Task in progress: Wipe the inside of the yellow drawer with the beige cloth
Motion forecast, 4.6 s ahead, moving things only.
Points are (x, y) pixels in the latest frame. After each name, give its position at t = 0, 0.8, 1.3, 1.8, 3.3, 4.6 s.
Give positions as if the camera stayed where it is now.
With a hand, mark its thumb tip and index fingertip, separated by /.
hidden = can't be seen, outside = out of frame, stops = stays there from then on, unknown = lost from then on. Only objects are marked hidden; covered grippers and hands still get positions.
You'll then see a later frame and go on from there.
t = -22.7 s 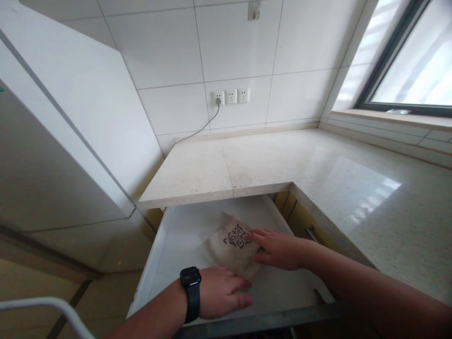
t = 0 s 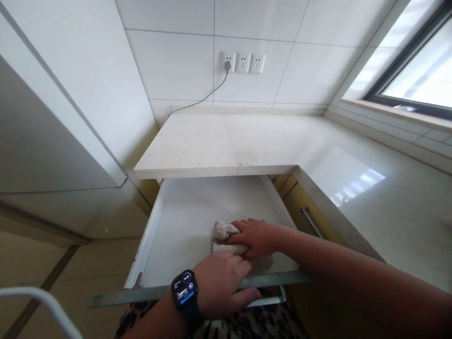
beige patterned cloth: (233, 241) (252, 237) (260, 236) (278, 242) hidden (281, 251)
left hand: (261, 298)/(250, 280) (253, 262)/(256, 243) (272, 257)/(266, 235) (289, 260)/(288, 244) unknown
right hand: (243, 261)/(226, 244) (297, 219)/(286, 215) (298, 214)/(288, 213) (297, 217)/(288, 217) (295, 220)/(287, 220) (301, 211)/(290, 214)

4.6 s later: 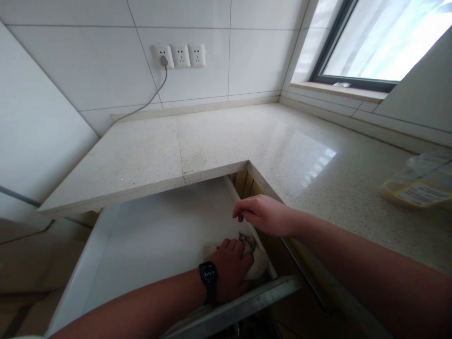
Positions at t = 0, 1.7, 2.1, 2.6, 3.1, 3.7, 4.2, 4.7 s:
beige patterned cloth: (240, 258) (205, 189) (215, 187) (228, 239) (202, 275) (217, 284) (244, 275) (252, 269)
left hand: (253, 285)/(248, 262) (221, 178)/(216, 176) (226, 190)/(223, 184) (238, 258)/(240, 244) (199, 302)/(210, 288) (232, 285)/(235, 276) (261, 271)/(260, 270) (267, 268)/(268, 268)
right hand: (245, 215)/(235, 220) (244, 204)/(236, 208) (243, 205)/(236, 210) (243, 213)/(237, 219) (245, 219)/(238, 224) (243, 223)/(234, 228) stops

